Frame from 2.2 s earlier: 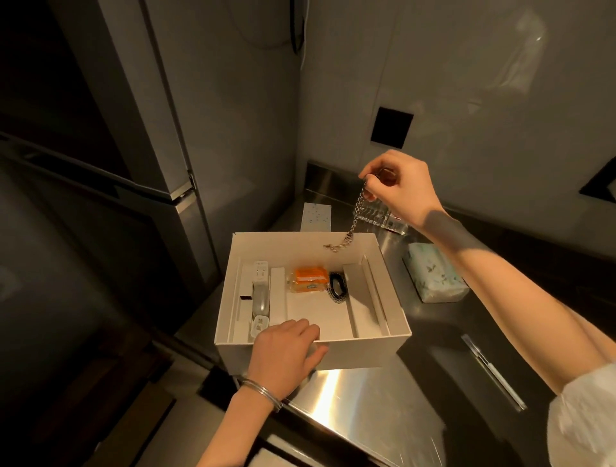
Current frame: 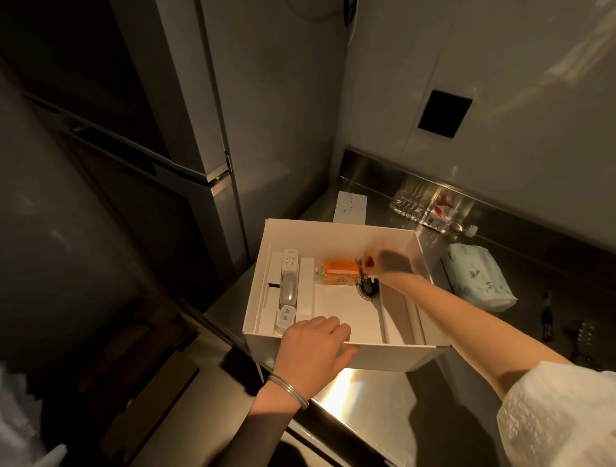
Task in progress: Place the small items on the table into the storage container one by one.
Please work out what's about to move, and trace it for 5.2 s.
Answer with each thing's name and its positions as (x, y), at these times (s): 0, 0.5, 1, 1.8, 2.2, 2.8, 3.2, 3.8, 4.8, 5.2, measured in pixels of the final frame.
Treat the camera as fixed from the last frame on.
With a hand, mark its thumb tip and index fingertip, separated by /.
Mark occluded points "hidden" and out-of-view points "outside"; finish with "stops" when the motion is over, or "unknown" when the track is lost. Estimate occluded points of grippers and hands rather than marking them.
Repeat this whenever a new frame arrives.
white cardboard storage container: (342, 294) (341, 295) (341, 297) (343, 301) (345, 298) (342, 294) (341, 291) (341, 291) (366, 296) (376, 305)
white pen: hidden hidden hidden (534, 384) (516, 327) (339, 304) (318, 310) (318, 313) (333, 313) (333, 313)
left hand: (355, 343)/(339, 345) (356, 343)/(339, 345) (357, 346)/(340, 347) (361, 352)/(340, 348) (358, 349)/(342, 348) (320, 342)/(299, 346) (318, 338)/(296, 343) (319, 339)/(298, 345) (418, 353)/(388, 355) (421, 352)/(392, 355)

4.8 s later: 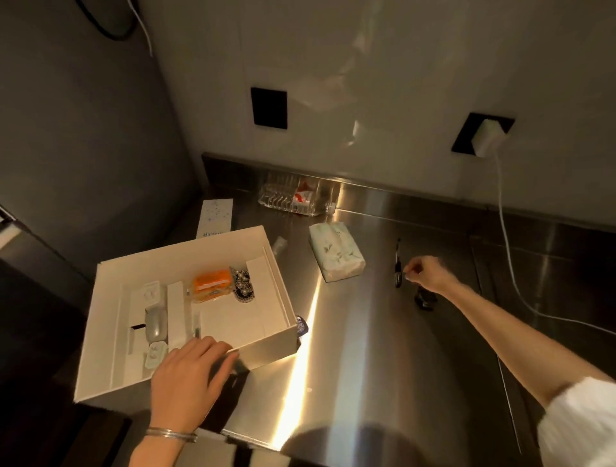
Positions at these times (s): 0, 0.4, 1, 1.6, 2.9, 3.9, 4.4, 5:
white cardboard storage container: (188, 310) (200, 316) (195, 314) (190, 312) (193, 314) (198, 317) (198, 315) (192, 312)
black pen: (398, 264) (391, 260) (295, 202) (219, 327) (204, 329) stops
metal wristwatch: (425, 297) (425, 297) (425, 297) (425, 297) (425, 297) (417, 299) (230, 267) (221, 330)
left hand: (238, 348)/(232, 356) (244, 347)/(235, 354) (228, 359)/(224, 363) (189, 374)/(176, 382) (250, 353)/(242, 361) (248, 356)/(239, 355) (188, 373)/(189, 370) (182, 366)/(183, 364)
right hand: (407, 277)/(407, 276) (386, 278)/(390, 281) (324, 188)/(321, 183) (219, 312)/(214, 307) (371, 270)/(363, 268) (418, 304)/(408, 291) (232, 248)/(230, 240) (224, 324)/(222, 307)

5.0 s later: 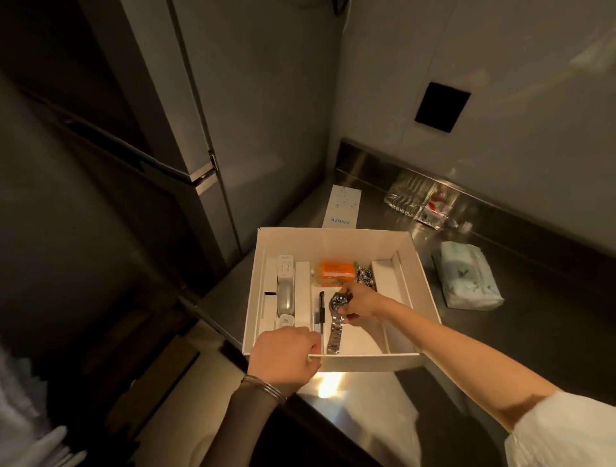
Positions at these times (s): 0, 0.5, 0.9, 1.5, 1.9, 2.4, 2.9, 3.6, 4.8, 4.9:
small blue correction tape: hidden hidden hidden hidden (434, 338) (449, 323) (361, 332) (348, 347) stops
left hand: (324, 347)/(322, 344) (322, 345)/(321, 346) (323, 347)/(321, 348) (369, 351)/(356, 350) (370, 353)/(353, 353) (361, 353)/(351, 351) (334, 360)/(325, 355) (331, 351)/(326, 354) (331, 357)/(319, 357) (330, 357)/(320, 356)
right hand: (341, 313)/(339, 295) (334, 311)/(341, 289) (339, 335)/(337, 298) (469, 332)/(465, 326) (419, 350)/(413, 320) (436, 330)/(447, 313) (366, 323)/(353, 317) (353, 330)/(353, 315) (398, 266)/(388, 251) (407, 263)/(396, 251)

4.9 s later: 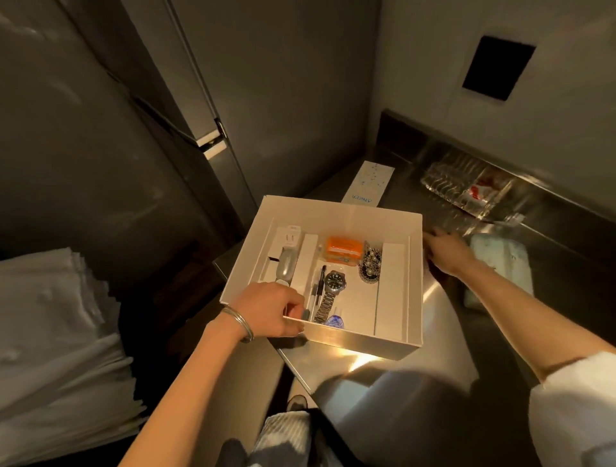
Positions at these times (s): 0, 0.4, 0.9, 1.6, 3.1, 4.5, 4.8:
small white tube: hidden (437, 205) (361, 312) stops
white and blue Anker box: (369, 185) (369, 185) (369, 185) (369, 185) (378, 143) (348, 248) (348, 248)
left hand: (302, 325)/(293, 321) (305, 326)/(292, 324) (315, 326)/(309, 322) (314, 319)/(307, 319) (294, 315)/(293, 309) (298, 320)/(290, 319) (328, 328)/(325, 323)
right hand: (428, 252)/(420, 238) (442, 211)/(443, 194) (371, 298)/(359, 300) (359, 309)/(350, 298) (359, 169)/(374, 112) (402, 231)/(393, 206) (457, 300)/(491, 278)

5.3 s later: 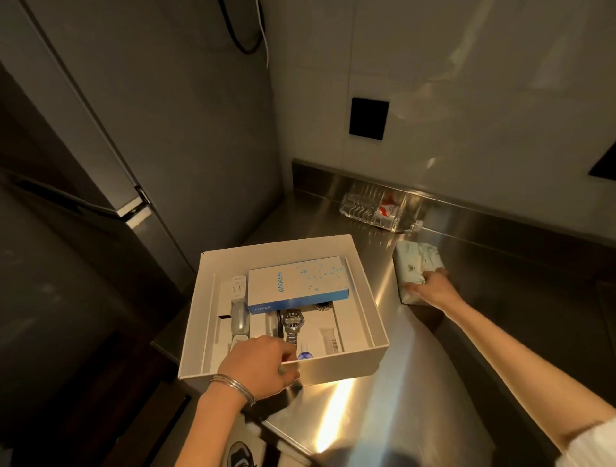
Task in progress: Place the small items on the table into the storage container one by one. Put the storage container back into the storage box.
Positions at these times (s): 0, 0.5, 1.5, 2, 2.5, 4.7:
pale green tissue pack: (420, 270) (345, 232) (310, 333) (307, 336) (313, 335) (337, 326)
clear plastic bottle with red label: (378, 210) (378, 210) (378, 210) (378, 210) (378, 210) (376, 227)
left hand: (302, 363)/(294, 361) (280, 364)/(274, 364) (285, 325)/(286, 311) (281, 326)/(274, 305) (284, 309)/(280, 304) (278, 365)/(267, 368)
right hand: (402, 281)/(421, 273) (373, 229)/(371, 227) (334, 331)/(331, 324) (316, 328)/(313, 304) (307, 325)/(314, 302) (369, 233)/(379, 231)

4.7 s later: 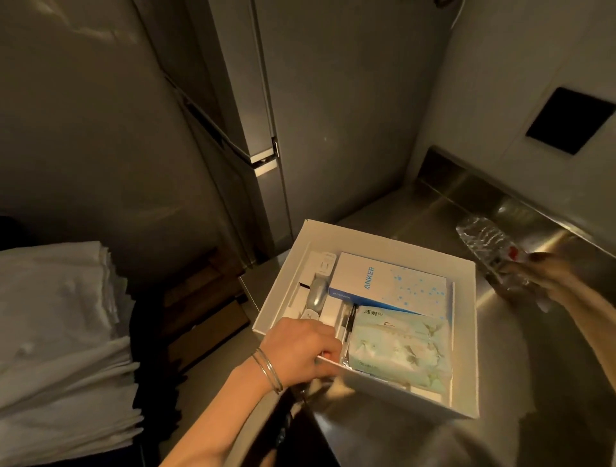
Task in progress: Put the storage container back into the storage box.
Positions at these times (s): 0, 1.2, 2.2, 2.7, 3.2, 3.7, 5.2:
white cardboard storage container: (375, 318) (367, 324) (362, 323) (366, 394) outside outside outside
clear plastic bottle with red label: (501, 255) (299, 279) (336, 235) stops
left hand: (340, 363)/(328, 360) (288, 345)/(292, 351) (324, 379)/(318, 367) (332, 437)/(320, 425) outside outside outside
right hand: (495, 265)/(508, 266) (301, 268)/(285, 241) (372, 397)/(397, 393) (391, 464)/(417, 451) outside outside outside

